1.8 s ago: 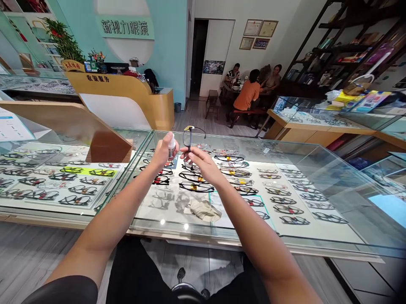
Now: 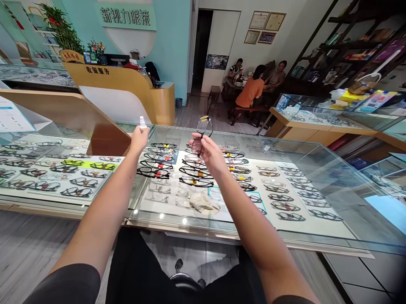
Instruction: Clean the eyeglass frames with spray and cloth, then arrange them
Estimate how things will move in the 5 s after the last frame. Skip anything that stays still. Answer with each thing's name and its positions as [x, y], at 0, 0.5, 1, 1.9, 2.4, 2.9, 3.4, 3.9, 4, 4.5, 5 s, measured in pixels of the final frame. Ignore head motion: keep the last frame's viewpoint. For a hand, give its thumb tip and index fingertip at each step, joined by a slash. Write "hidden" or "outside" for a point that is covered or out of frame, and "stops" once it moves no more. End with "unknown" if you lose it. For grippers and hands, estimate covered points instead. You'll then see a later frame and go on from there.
dark eyeglasses with yellow tag: [202, 135] [202, 135] [212, 129] [217, 128] [218, 128] [214, 128] [194, 138] [191, 142] [191, 142] [191, 140] [188, 140]
small white spray bottle: [143, 126] [142, 134] [143, 135] [144, 138] stops
beige cleaning cloth: [204, 203] [204, 203] [204, 203] [207, 206] [207, 202] [186, 160] [184, 149] [182, 154] [182, 154] [187, 153] [185, 153]
left hand: [148, 129]/[147, 131] [148, 140]/[143, 136] [153, 129]/[144, 116] [201, 205]/[206, 200] [208, 199]/[204, 195] [190, 136]/[184, 138] [183, 128]/[181, 133] [187, 134]/[183, 137] [188, 134]/[184, 139] [195, 141]/[189, 147] [196, 142]/[190, 143]
right hand: [199, 138]/[191, 137] [199, 138]/[192, 137] [210, 132]/[201, 129] [215, 129]/[207, 126] [215, 128]/[207, 126] [213, 130]/[204, 131] [198, 143]/[192, 151] [191, 149]/[188, 158] [190, 149]/[188, 158] [192, 146]/[189, 156] [188, 150]/[185, 160]

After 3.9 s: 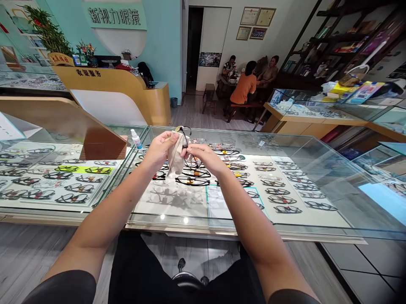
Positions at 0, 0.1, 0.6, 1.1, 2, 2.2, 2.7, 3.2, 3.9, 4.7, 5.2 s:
dark eyeglasses with yellow tag: [185, 142] [184, 141] [184, 139] [181, 140] [182, 140] [180, 139] [199, 132] [196, 130] [192, 134] [196, 131] [211, 125]
beige cleaning cloth: [176, 155] [176, 154] [180, 154] [179, 154] [179, 149] [179, 151] [179, 150] [185, 158] [182, 163] [185, 161] [184, 156]
left hand: [180, 134]/[177, 137] [180, 134]/[178, 139] [188, 141]/[182, 147] [188, 142]/[184, 143] [187, 142]/[182, 136] [186, 137]/[180, 144] [175, 128]/[184, 138] [187, 140]/[193, 156] [194, 147]/[188, 157] [197, 151]/[193, 154] [179, 134]/[185, 145]
right hand: [184, 149]/[182, 158] [184, 149]/[182, 158] [185, 146]/[184, 156] [181, 150]/[179, 160] [183, 146]/[180, 158] [180, 149]/[178, 160] [199, 135]/[188, 141] [196, 134]/[186, 140] [189, 138]/[179, 141] [193, 135]/[182, 139] [214, 125]/[198, 127]

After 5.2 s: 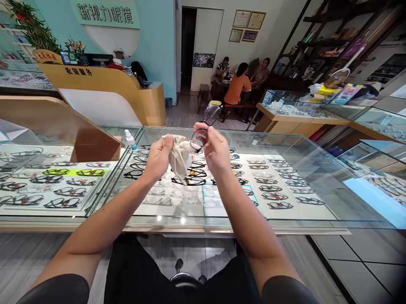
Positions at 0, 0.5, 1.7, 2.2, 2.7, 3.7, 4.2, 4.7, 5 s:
dark eyeglasses with yellow tag: [206, 125] [212, 122] [189, 147] [188, 134] [187, 62] [195, 77] [200, 78] [199, 81] [195, 83]
beige cleaning cloth: [180, 156] [199, 209] stops
left hand: [175, 135]/[181, 145] [210, 185]/[208, 183] [188, 155]/[178, 131] [182, 141]/[163, 119] [179, 81]/[136, 49] [188, 91]/[158, 79] [185, 93]/[163, 85] [190, 92]/[162, 90] [186, 93]/[158, 83]
right hand: [208, 125]/[193, 127] [215, 120]/[204, 126] [191, 150]/[191, 162] [201, 133]/[200, 122] [219, 81]/[236, 35] [220, 92]/[226, 61] [226, 88]/[235, 55] [225, 92]/[233, 63] [219, 96]/[226, 71]

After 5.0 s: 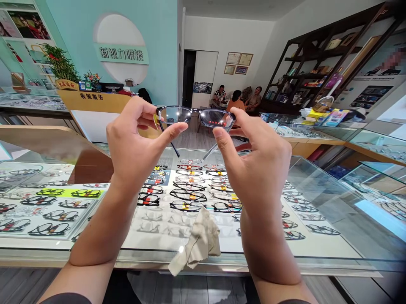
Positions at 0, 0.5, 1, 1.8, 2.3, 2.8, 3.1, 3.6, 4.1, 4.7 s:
dark eyeglasses with yellow tag: [195, 118] [190, 119] [189, 115] [189, 107] [190, 111] [189, 114] [186, 115] [192, 115] stops
left hand: [186, 127]/[162, 117] [184, 131]/[159, 118] [183, 127]/[158, 111] [184, 133]/[153, 91] [182, 131]/[158, 100] [186, 129]/[150, 102] [186, 128]/[147, 103] [187, 131]/[155, 98] [185, 134]/[154, 98] [184, 134]/[158, 98]
right hand: [217, 130]/[222, 108] [211, 130]/[212, 115] [209, 131]/[212, 112] [210, 125]/[219, 91] [212, 123]/[224, 86] [209, 128]/[227, 93] [194, 129]/[212, 94] [214, 123]/[221, 99] [231, 118]/[222, 106] [216, 121]/[217, 103]

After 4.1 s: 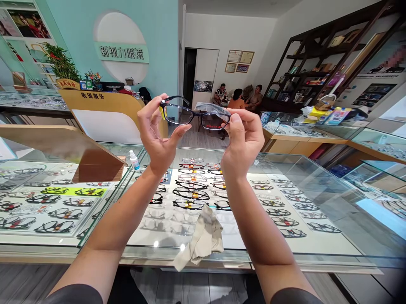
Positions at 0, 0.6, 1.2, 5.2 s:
dark eyeglasses with yellow tag: [195, 115] [197, 116] [196, 115] [160, 163]
left hand: [189, 134]/[159, 98] [188, 133]/[162, 97] [187, 123]/[168, 97] [159, 160]/[160, 159]
right hand: [234, 117]/[226, 105] [220, 120]/[221, 102] [212, 119]/[215, 104] unknown

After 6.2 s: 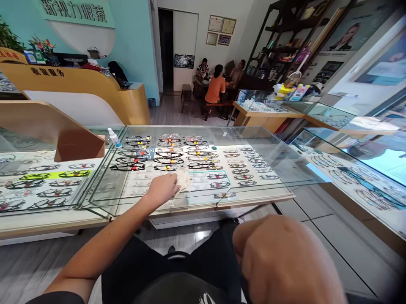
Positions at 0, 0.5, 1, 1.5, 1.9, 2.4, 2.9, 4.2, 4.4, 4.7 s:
beige cleaning cloth: [181, 180] [211, 187] [223, 188] [231, 184] [247, 175] [266, 161] [252, 157] [258, 169] stops
left hand: [178, 186]/[174, 186] [212, 190]/[202, 189] [218, 190]/[218, 181] [217, 173]/[220, 177] [217, 149]/[221, 155] [227, 139]/[228, 136] unknown
right hand: outside [221, 188]/[216, 193] [231, 185]/[232, 175] [252, 183]/[243, 177] [282, 179]/[272, 175] [298, 149]/[298, 152] [283, 163]/[285, 163] [240, 187]/[237, 185] [235, 198]/[231, 199] [235, 201]/[232, 203]

